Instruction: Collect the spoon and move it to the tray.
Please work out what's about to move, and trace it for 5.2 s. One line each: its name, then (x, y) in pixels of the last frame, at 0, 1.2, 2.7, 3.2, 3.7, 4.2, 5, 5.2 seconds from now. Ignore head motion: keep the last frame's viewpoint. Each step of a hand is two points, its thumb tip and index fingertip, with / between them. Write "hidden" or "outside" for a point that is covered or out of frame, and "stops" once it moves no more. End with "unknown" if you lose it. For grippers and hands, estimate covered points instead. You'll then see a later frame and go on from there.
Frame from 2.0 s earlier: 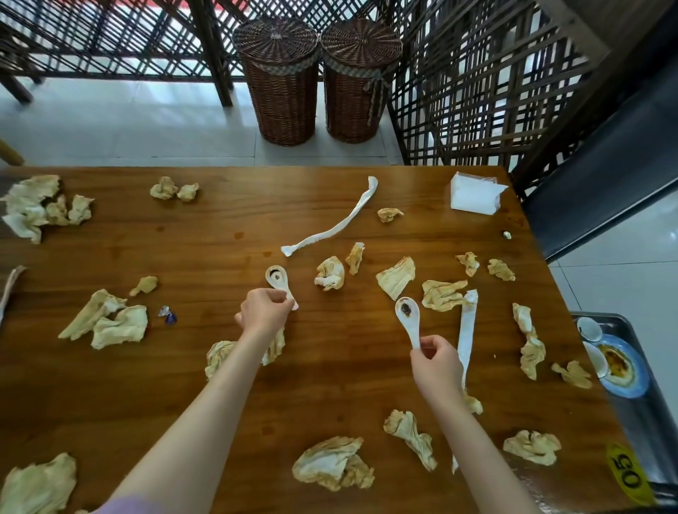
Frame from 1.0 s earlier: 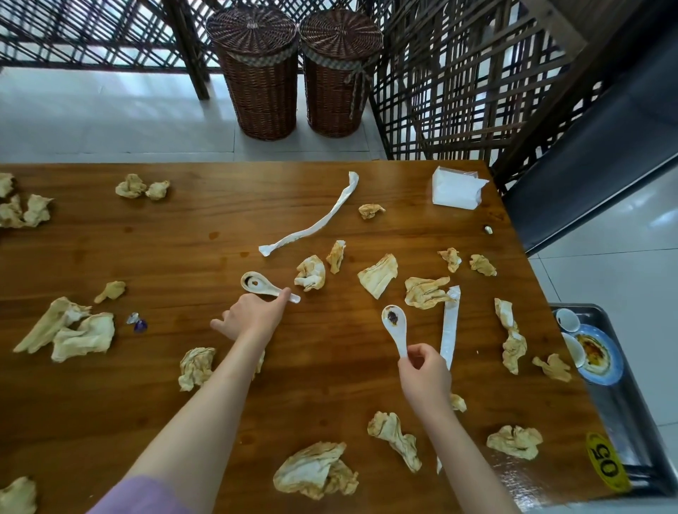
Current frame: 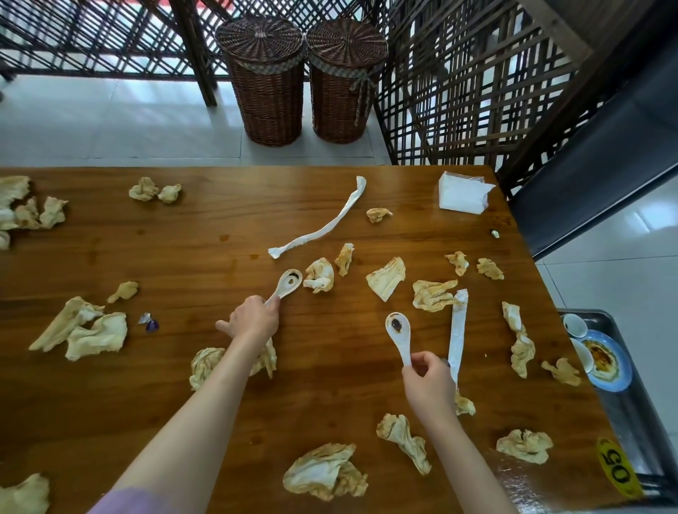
white ceramic spoon: (400, 334) (228, 362) (61, 403) (63, 391) outside outside outside outside
white ceramic spoon: (287, 284) (38, 422) outside outside outside outside outside outside
left hand: (274, 295)/(265, 312) (48, 463)/(72, 452) outside outside outside outside stops
right hand: (404, 362)/(406, 355) (242, 381)/(236, 382) (76, 429)/(62, 437) (76, 414)/(67, 418) outside outside outside outside

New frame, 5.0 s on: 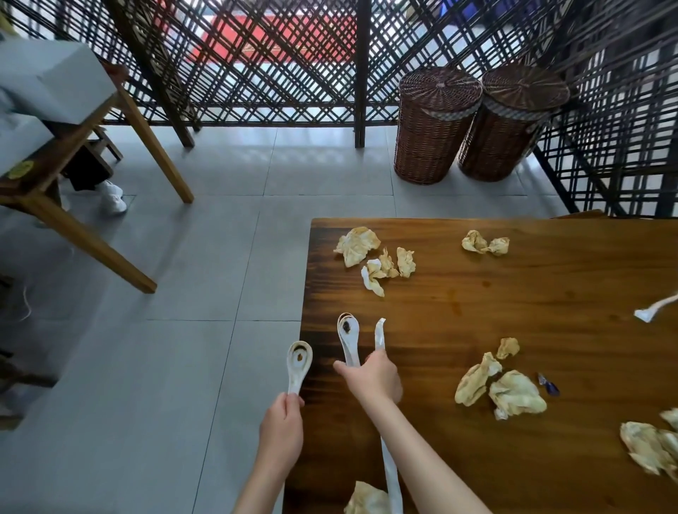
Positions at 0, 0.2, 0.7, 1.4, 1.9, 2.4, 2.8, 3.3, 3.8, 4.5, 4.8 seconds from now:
white ceramic spoon: (349, 335) (349, 336) (346, 332) (337, 335) (339, 338) (405, 368) (650, 471) outside outside outside outside
white ceramic spoon: (299, 364) (297, 365) (301, 367) (302, 361) (303, 362) (349, 367) (539, 435) outside outside outside outside
left hand: (290, 388)/(304, 404) (288, 391)/(302, 405) (291, 393)/(305, 408) (293, 388)/(306, 403) (295, 388)/(308, 403) (340, 395)/(355, 413) (527, 467)/(546, 495) outside outside outside outside
right hand: (337, 358)/(368, 357) (347, 367)/(360, 369) (346, 357)/(355, 358) (337, 362)/(349, 361) (336, 358)/(347, 363) (404, 396)/(410, 403) outside outside outside outside outside

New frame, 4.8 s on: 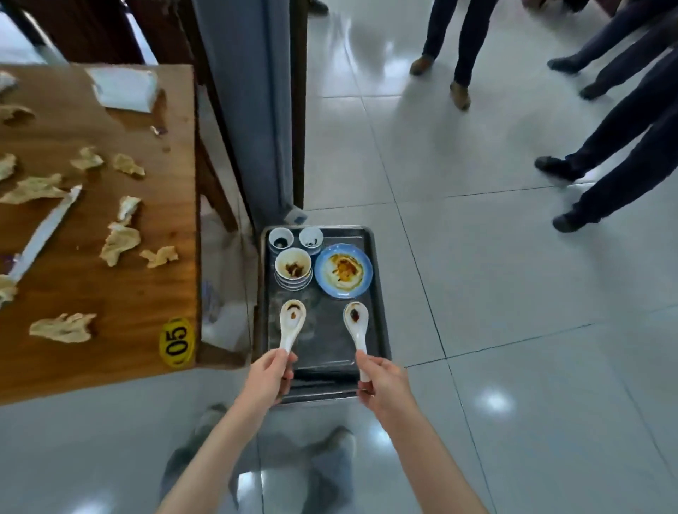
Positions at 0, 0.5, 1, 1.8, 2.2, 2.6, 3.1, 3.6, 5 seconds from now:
white ceramic spoon: (357, 323) (362, 332) (345, 336) (356, 321) (365, 313) stops
white ceramic spoon: (291, 321) (313, 341) (287, 348) (321, 345) (329, 322) (334, 313) (334, 314) (342, 314) (343, 316)
left hand: (284, 352)/(296, 363) (308, 361)/(318, 370) (280, 367)/(290, 374) (316, 363)/(325, 370) (330, 336)/(337, 340) (333, 326)/(338, 332) (329, 337)/(332, 335) (335, 334)/(337, 334) (338, 335)/(329, 331)
right hand: (353, 352)/(359, 362) (362, 353)/(365, 359) (351, 353)/(353, 357) (357, 337)/(355, 341) (364, 327)/(363, 330) (361, 325)/(361, 330) (361, 333)/(362, 334) (361, 332)/(364, 329) (363, 331)/(372, 336)

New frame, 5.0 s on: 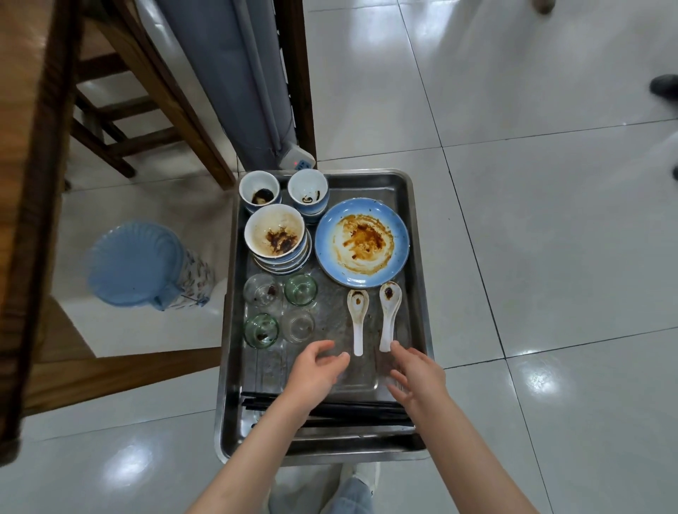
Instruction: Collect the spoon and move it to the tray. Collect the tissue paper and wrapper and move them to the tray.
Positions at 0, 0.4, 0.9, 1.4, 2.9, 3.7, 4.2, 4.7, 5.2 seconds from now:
left hand: (346, 350)/(334, 338) (318, 409)/(287, 344) outside outside outside outside outside outside outside
right hand: (387, 344)/(403, 347) (350, 398)/(393, 337) outside/(159, 341) outside outside outside outside outside outside

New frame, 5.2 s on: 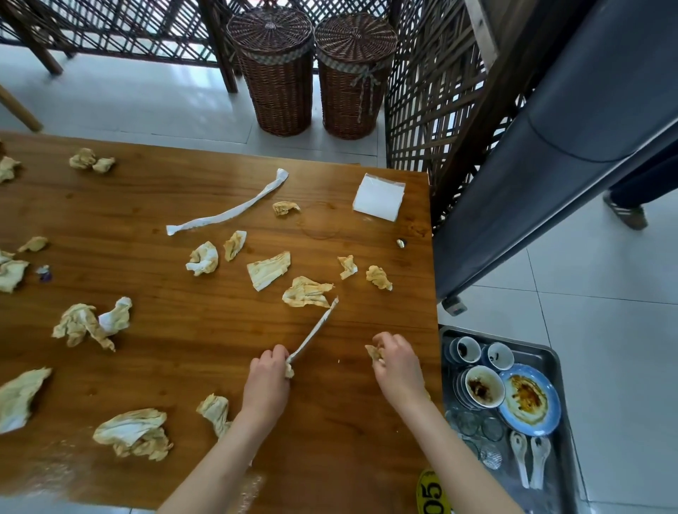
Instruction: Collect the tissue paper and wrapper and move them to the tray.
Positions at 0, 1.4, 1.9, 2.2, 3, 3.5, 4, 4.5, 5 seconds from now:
flat white chopstick wrapper: (314, 331) (323, 326) (356, 275) (348, 265) (340, 259) (339, 258) (338, 257) (340, 257) (311, 229)
crumpled stained tissue: (374, 352) (396, 372) (383, 304) (382, 295) (362, 271) (348, 272) (388, 237) (383, 248) (337, 263)
crumpled stained tissue: (289, 370) (288, 365) (322, 294) (320, 298) (317, 297) (317, 294) (316, 291) (316, 291) (288, 267)
crumpled stained tissue: (307, 293) (307, 293) (325, 303) (321, 308) (321, 303) hidden hidden hidden hidden
flat stained tissue: (269, 270) (269, 270) (269, 270) (269, 270) (269, 270) (269, 270) (269, 270) (269, 270) (268, 249)
left hand: (284, 363)/(288, 350) (288, 362)/(292, 344) (315, 293)/(318, 271) (316, 302)/(312, 273) (318, 297)/(305, 272) (307, 293)/(304, 272) (306, 290)/(304, 268) (306, 289)/(305, 267) (281, 267)/(275, 245)
right hand: (374, 351)/(372, 334) (396, 373)/(396, 351) (382, 310)/(382, 286) (380, 300)/(381, 278) (351, 276)/(364, 247) (344, 277)/(346, 265) (391, 243)/(393, 231) (387, 252)/(388, 244) (336, 270)/(337, 262)

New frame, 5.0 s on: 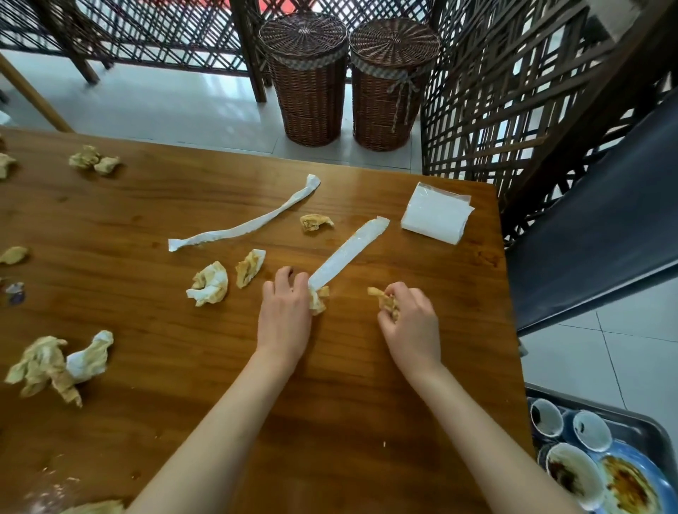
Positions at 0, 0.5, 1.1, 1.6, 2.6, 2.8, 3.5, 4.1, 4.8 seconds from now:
flat white chopstick wrapper: (349, 251) (348, 265) (297, 233) (249, 220) (290, 201) (291, 204) (356, 192) (328, 220) (387, 328)
twisted white chopstick wrapper: (252, 225) (252, 225) (252, 225) (252, 225) (204, 239) (206, 241) (269, 203) (232, 255) (261, 377)
crumpled stained tissue: (386, 301) (356, 321) (343, 325) (342, 325) (336, 324) (337, 325) (341, 322) (355, 329) (413, 463)
crumpled stained tissue: (317, 301) (314, 305) (267, 273) (227, 272) (261, 241) (264, 240) (323, 229) (300, 266) (350, 394)
small crumpled stained tissue: (316, 221) (316, 221) (316, 221) (316, 221) (316, 221) (316, 221) (330, 224) hidden hidden
left hand: (307, 299)/(301, 270) (302, 303)/(301, 285) (254, 275)/(255, 248) (221, 268)/(209, 266) (254, 247)/(252, 214) (257, 247)/(249, 227) (321, 237)/(320, 207) (299, 272)/(295, 256) (355, 403)/(344, 375)
right hand: (381, 308)/(382, 298) (350, 325)/(350, 310) (342, 343)/(340, 319) (342, 345)/(340, 322) (338, 338)/(337, 319) (335, 342)/(338, 322) (340, 338)/(342, 321) (356, 346)/(357, 326) (407, 474)/(412, 452)

